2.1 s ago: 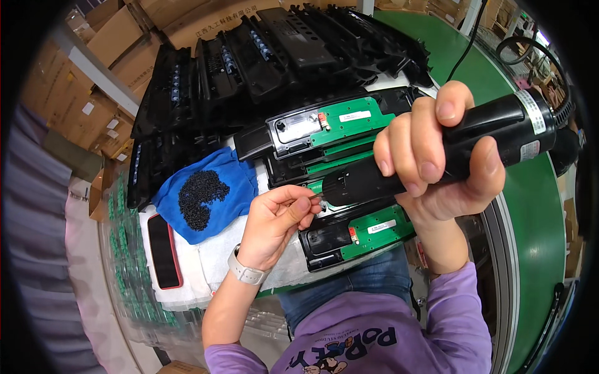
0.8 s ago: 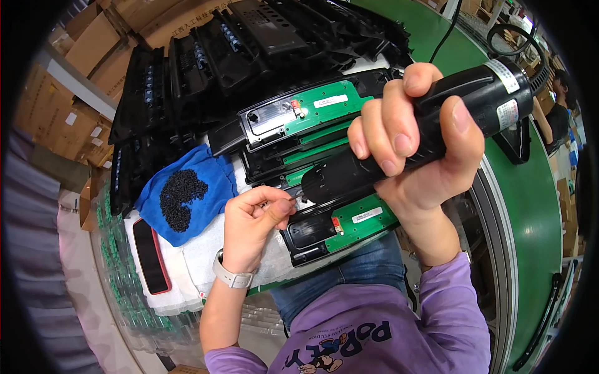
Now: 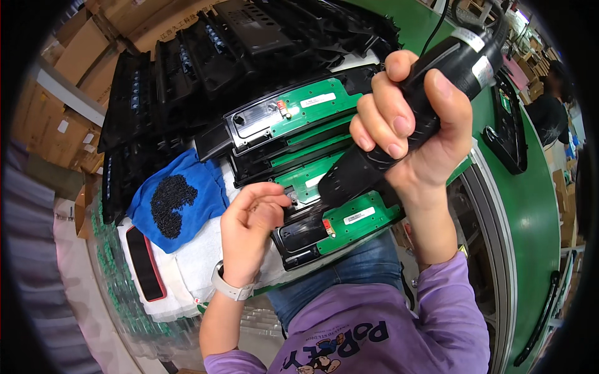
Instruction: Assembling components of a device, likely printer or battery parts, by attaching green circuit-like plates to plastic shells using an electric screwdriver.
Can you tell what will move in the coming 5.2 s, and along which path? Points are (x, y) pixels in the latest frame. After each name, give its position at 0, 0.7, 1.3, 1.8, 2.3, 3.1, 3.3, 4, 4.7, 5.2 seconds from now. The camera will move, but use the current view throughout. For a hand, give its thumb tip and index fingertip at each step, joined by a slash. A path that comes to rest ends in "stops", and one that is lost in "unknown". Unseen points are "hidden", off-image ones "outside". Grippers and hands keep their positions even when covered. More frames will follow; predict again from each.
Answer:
black electric screwdriver: (416, 114) (415, 97) (415, 103) (400, 134) (401, 127) (412, 69) (398, 63) (441, 108) (417, 149) (409, 147)
left hand: (275, 205)/(283, 198) (245, 189)/(262, 193) (267, 197)/(270, 198) (284, 209)/(280, 209) (293, 220)/(293, 217) (250, 192)/(260, 184) (249, 192)/(266, 190) (283, 207)/(277, 206) (298, 219)/(289, 216) (304, 229)/(297, 212)
right hand: (433, 73)/(400, 73) (373, 103)/(368, 92) (363, 124)/(361, 112) (448, 89)/(408, 68) (435, 88)/(387, 80) (381, 61)/(371, 60) (361, 65)/(361, 72) (445, 111)/(403, 81) (485, 135)/(430, 94) (462, 116)/(400, 89)

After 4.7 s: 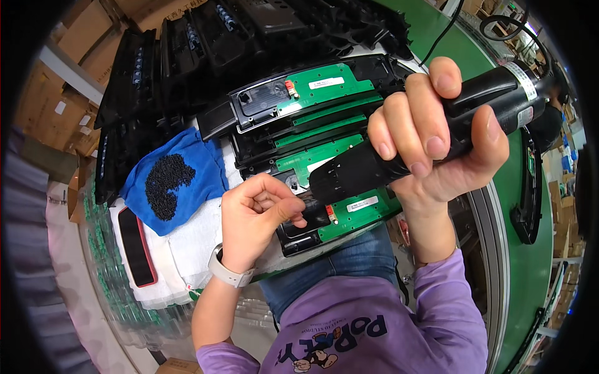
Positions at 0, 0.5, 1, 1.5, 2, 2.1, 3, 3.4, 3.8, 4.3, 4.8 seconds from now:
black electric screwdriver: (435, 129) (429, 126) (427, 135) (413, 167) (449, 113) (445, 116) (426, 112) (450, 134) (454, 152) (464, 150) (440, 157)
left hand: (300, 202)/(292, 200) (306, 213)/(300, 195) (165, 186)/(153, 182) (157, 177)/(154, 182) (239, 164)/(250, 166) (262, 164)/(272, 170) (303, 208)/(303, 202) (301, 200)/(306, 197) (306, 199)/(314, 193) (303, 198)/(308, 182) (309, 214)/(313, 199)
right hand: (499, 121)/(451, 77) (479, 102)/(422, 69) (366, 183)/(361, 143) (350, 228)/(353, 187) (520, 136)/(457, 88) (527, 123)/(473, 77) (465, 82)/(400, 68) (446, 150)/(412, 115) (391, 193)/(392, 154) (477, 180)/(439, 131) (508, 147)/(470, 115)

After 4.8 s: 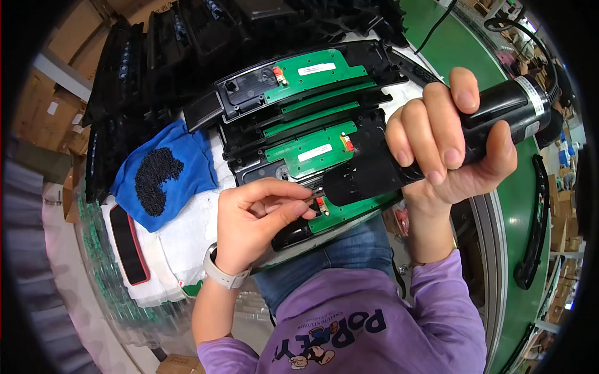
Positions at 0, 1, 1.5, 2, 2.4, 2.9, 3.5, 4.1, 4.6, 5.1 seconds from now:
black electric screwdriver: (440, 145) (448, 214) (454, 171) (441, 171) (442, 192) (396, 257) (411, 275) (439, 239) (450, 209) (453, 213)
left hand: (300, 206)/(304, 191) (297, 185)/(307, 191) (303, 196)/(302, 191) (307, 203)/(306, 196) (332, 234)/(317, 183) (315, 240)/(318, 209) (315, 238)/(311, 214) (214, 198)/(209, 198) (270, 226)/(283, 233) (298, 234)/(303, 231)
right hand: (514, 136)/(473, 100) (387, 290)/(398, 225) (523, 178)/(492, 135) (525, 166)/(499, 126) (489, 209)/(449, 161) (371, 324)/(369, 250) (414, 335)/(399, 280) (463, 297)/(448, 246) (540, 215)/(513, 172) (527, 218)/(497, 174)

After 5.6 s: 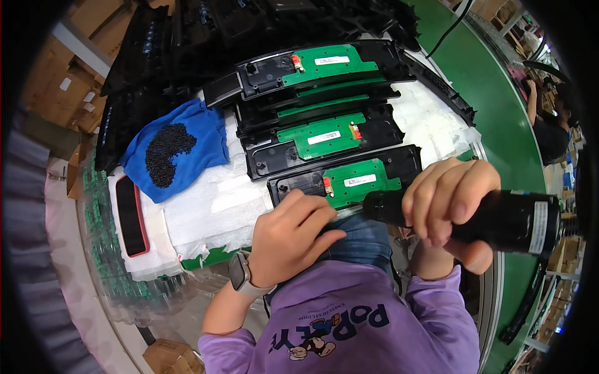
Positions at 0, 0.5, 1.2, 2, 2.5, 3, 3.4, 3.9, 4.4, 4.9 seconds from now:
black electric screwdriver: (468, 217) (440, 246) (480, 201) (461, 183) (466, 155) (453, 146) (447, 146) (481, 136) (477, 127) (462, 115)
left hand: (336, 233)/(330, 214) (325, 220)/(325, 209) (194, 157)/(188, 152) (155, 134)/(163, 134) (268, 156)/(280, 158) (298, 183)/(297, 173) (306, 192)/(300, 179) (315, 184)/(319, 180) (333, 182)/(337, 177) (330, 177)/(335, 174)
right hand: (474, 272)/(466, 208) (392, 295)/(402, 249) (527, 229)/(516, 186) (502, 216)/(478, 168) (548, 186)/(519, 125) (532, 167)/(496, 115) (519, 147)/(480, 103) (500, 142)/(468, 105) (432, 131)/(433, 116) (414, 128)/(413, 111)

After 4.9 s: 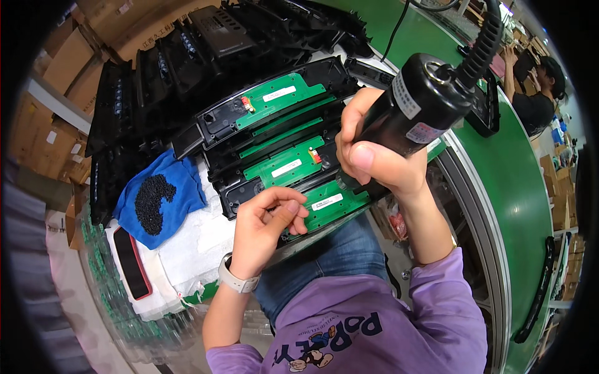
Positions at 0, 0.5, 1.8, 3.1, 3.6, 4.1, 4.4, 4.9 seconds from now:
black electric screwdriver: (404, 122) (437, 149) (432, 174) (418, 172) (450, 198) (433, 228) (435, 227) (425, 180)
left hand: (298, 203)/(304, 199) (295, 203)/(298, 195) (273, 189)/(284, 190) (301, 213)/(301, 212) (280, 196)/(290, 188) (273, 190)/(281, 190) (281, 193)/(286, 194) (300, 208)/(297, 209)
right hand: (351, 150)/(355, 130) (465, 161)/(425, 123) (400, 209)/(394, 174) (484, 166)/(444, 136) (464, 236)/(447, 182) (400, 270)/(400, 234) (405, 272)/(398, 222) (496, 175)/(464, 141)

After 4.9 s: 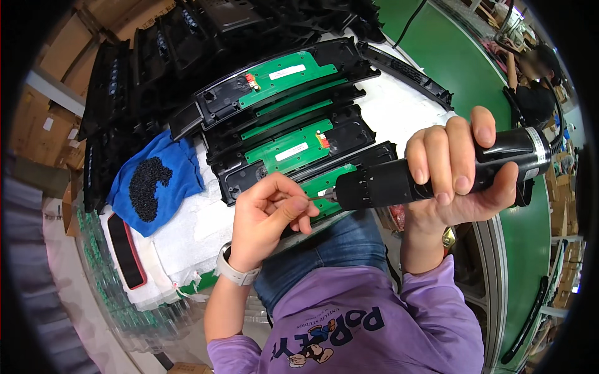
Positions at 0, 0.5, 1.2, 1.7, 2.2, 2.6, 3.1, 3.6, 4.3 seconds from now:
black electric screwdriver: (445, 173) (437, 174) (439, 153) (481, 172) (472, 180) (475, 184) (407, 101) (417, 86) hidden
black plastic shell with green circuit board: (323, 191) (323, 191) (323, 191) (323, 191) (323, 191) (323, 191) (323, 191) (323, 191) (297, 150)
left hand: (304, 196)/(300, 197) (306, 202)/(304, 200) (324, 235)/(316, 232) (297, 192)/(307, 200) (304, 194)/(309, 203) (303, 193)/(308, 200) (162, 172)/(155, 175) (239, 211)/(225, 190) (283, 196)/(284, 182)
right hand: (517, 175)/(488, 135) (509, 181)/(478, 136) (477, 127)/(433, 109) (486, 196)/(465, 147) (453, 212)/(444, 173) (453, 217)/(447, 166) (405, 116)/(411, 97) (414, 100)/(426, 80) (318, 51)/(318, 35)

